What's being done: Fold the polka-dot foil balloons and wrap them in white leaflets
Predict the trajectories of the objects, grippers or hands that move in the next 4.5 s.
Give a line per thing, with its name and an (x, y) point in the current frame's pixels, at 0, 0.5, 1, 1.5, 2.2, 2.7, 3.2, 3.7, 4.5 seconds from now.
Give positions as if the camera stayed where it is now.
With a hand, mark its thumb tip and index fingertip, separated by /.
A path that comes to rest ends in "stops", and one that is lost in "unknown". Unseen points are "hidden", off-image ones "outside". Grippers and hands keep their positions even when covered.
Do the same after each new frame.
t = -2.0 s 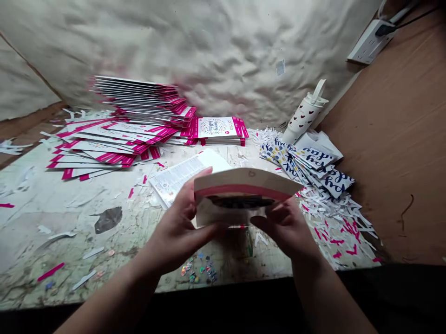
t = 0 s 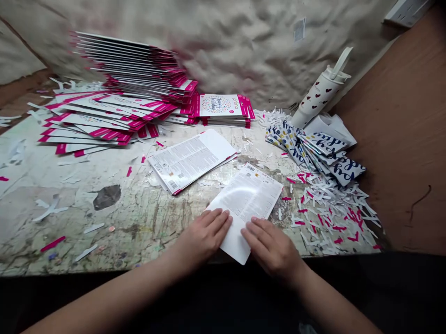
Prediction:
white leaflet sleeve with pink trim: (244, 210) (246, 200) (244, 199) (243, 191) (243, 193) (266, 174) (131, 40) stops
white leaflet sleeve with pink trim: (192, 161) (192, 161) (192, 161) (192, 161) (192, 161) (192, 161) (192, 161) (189, 155) (207, 214)
polka-dot foil balloon: hidden hidden hidden hidden hidden hidden hidden (322, 152) (252, 187)
left hand: (222, 232)/(234, 221) (231, 236)/(229, 236) (221, 212)/(217, 217) (225, 207)/(224, 211) (225, 205)/(229, 216) (230, 204)/(233, 149) (128, 15)/(128, 19) (200, 172)/(205, 163) (237, 208)/(238, 191)
right hand: (259, 243)/(246, 232) (251, 243)/(250, 247) (257, 237)/(242, 219) (243, 231)/(231, 214) (247, 216)/(239, 218) (289, 176)/(282, 160) (271, 179)/(268, 174) (321, 154)/(320, 146) (253, 177)/(259, 173)

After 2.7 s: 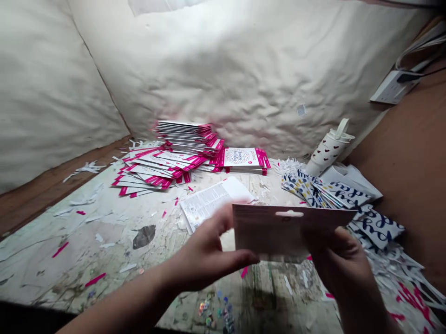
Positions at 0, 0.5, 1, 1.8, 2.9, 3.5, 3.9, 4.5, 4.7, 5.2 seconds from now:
white leaflet sleeve with pink trim: (286, 230) (189, 124) stops
white leaflet sleeve with pink trim: (213, 199) (213, 199) (214, 199) (227, 265) (235, 278) (231, 278) (250, 279) (278, 233) (271, 236) (274, 283)
polka-dot foil balloon: hidden hidden (346, 202) (273, 237) (304, 248) (290, 256) (285, 245) (274, 227) (274, 233) hidden
left hand: (256, 260)/(259, 212) (194, 117)/(192, 116) (223, 217)/(228, 207) (258, 261)/(259, 240) (260, 256)/(264, 256) (264, 265)/(263, 263) (269, 257)/(269, 254) (266, 248)/(257, 208) (262, 249)/(256, 219) (260, 263)/(254, 284)
right hand: (308, 235)/(300, 218) (292, 232)/(289, 226) (346, 205)/(343, 196) (274, 227)/(280, 221) (310, 250)/(309, 241) (293, 248)/(289, 244) (283, 239)/(284, 238) (291, 250)/(285, 236) (295, 248)/(296, 228) (266, 260)/(258, 260)

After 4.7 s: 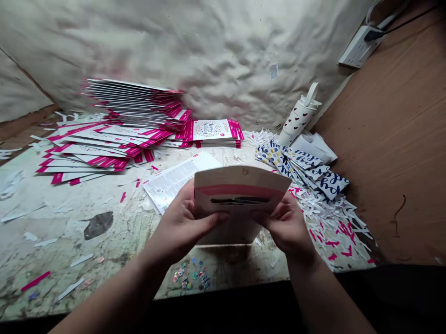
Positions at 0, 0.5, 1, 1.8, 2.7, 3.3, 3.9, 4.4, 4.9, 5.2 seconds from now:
white leaflet sleeve with pink trim: (236, 204) (242, 245) (243, 248) (242, 224) (239, 216) (236, 211) (239, 216) (141, 128) (144, 88) (144, 88)
white leaflet sleeve with pink trim: (174, 181) (174, 181) (174, 181) (174, 181) (174, 181) (174, 181) (174, 181) (174, 181) (174, 181) (191, 176)
left hand: (225, 217)/(220, 190) (228, 230)/(224, 249) (232, 235)/(228, 254) (210, 248)/(224, 241) (218, 239)/(221, 239) (217, 227)/(217, 232) (213, 217)/(210, 227) (150, 129)/(157, 117) unknown
right hand: (257, 211)/(259, 193) (234, 227)/(227, 228) (236, 229)/(234, 235) (253, 256)/(239, 245) (252, 254)/(236, 239) (228, 254)/(222, 237) (255, 241)/(257, 238) (266, 174)/(268, 160) (288, 192)/(284, 186) (303, 169)/(305, 160)

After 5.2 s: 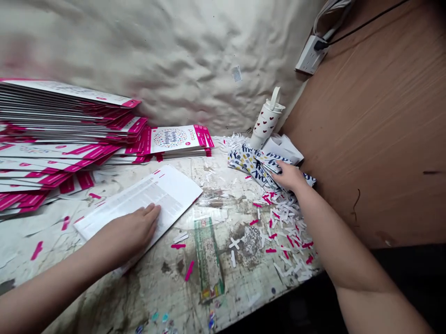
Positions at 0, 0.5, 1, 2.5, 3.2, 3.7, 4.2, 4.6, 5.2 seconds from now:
white leaflet sleeve with pink trim: (139, 212) (185, 281) outside (183, 323) (192, 320) (186, 302) (196, 237) (197, 272) (214, 303)
polka-dot foil balloon: (279, 170) (249, 168) (242, 288) (238, 243) (231, 236) (218, 235) (198, 233) hidden hidden
left hand: (159, 227)/(159, 210) (200, 279)/(204, 247) (208, 307)/(224, 286) (222, 279)/(222, 274) (213, 262)/(213, 263) (207, 263)/(215, 253) unknown
right hand: (276, 175)/(277, 164) (256, 203)/(250, 185) (256, 266)/(241, 246) (236, 240)/(237, 232) (230, 238)/(237, 227) (221, 248)/(219, 248) (219, 257)/(222, 235) (234, 215)/(233, 219) (211, 255)/(203, 256)

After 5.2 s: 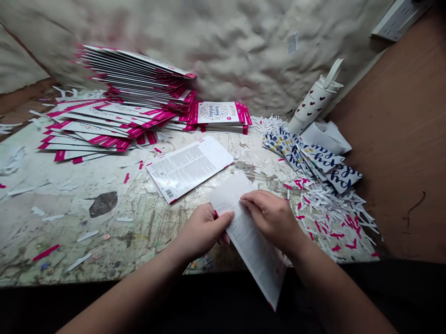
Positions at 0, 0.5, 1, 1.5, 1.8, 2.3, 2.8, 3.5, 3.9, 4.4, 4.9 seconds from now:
white leaflet sleeve with pink trim: (249, 237) (249, 234) (238, 202) (257, 194) (248, 200) (245, 198) (243, 198) (244, 201) (266, 170) (126, 38) (141, 42)
left hand: (239, 215)/(234, 227) (240, 214)/(235, 226) (228, 205)/(228, 216) (210, 231)/(225, 225) (229, 230)/(241, 223) (233, 234)/(228, 232) (234, 233)/(227, 246) (228, 212)/(231, 219) (225, 200)/(232, 158) (129, 42)/(132, 45) (186, 81)/(188, 86)
right hand: (248, 204)/(240, 205) (246, 207)/(237, 207) (270, 212)/(272, 185) (261, 238)/(247, 230) (263, 256)/(249, 247) (254, 238)/(252, 240) (251, 234)/(240, 220) (243, 222)/(234, 220) (290, 186)/(294, 168) (272, 176)/(272, 166) (274, 191)/(272, 186)

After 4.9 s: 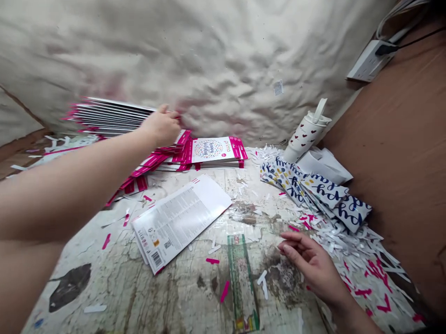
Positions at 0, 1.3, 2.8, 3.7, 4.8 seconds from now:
white leaflet sleeve with pink trim: (132, 106) (118, 111) stops
white leaflet sleeve with pink trim: (182, 221) (182, 221) (209, 333) (260, 322) (250, 285)
polka-dot foil balloon: hidden (264, 238) (254, 266) hidden hidden
left hand: (179, 130)/(182, 133) (280, 255)/(280, 249) (242, 288)/(243, 282) (236, 284)/(233, 291) (239, 289)/(238, 305)
right hand: (282, 248)/(278, 236) (291, 263)/(284, 236) (249, 258)/(250, 257) (272, 241)/(267, 239) (280, 286)/(275, 249)

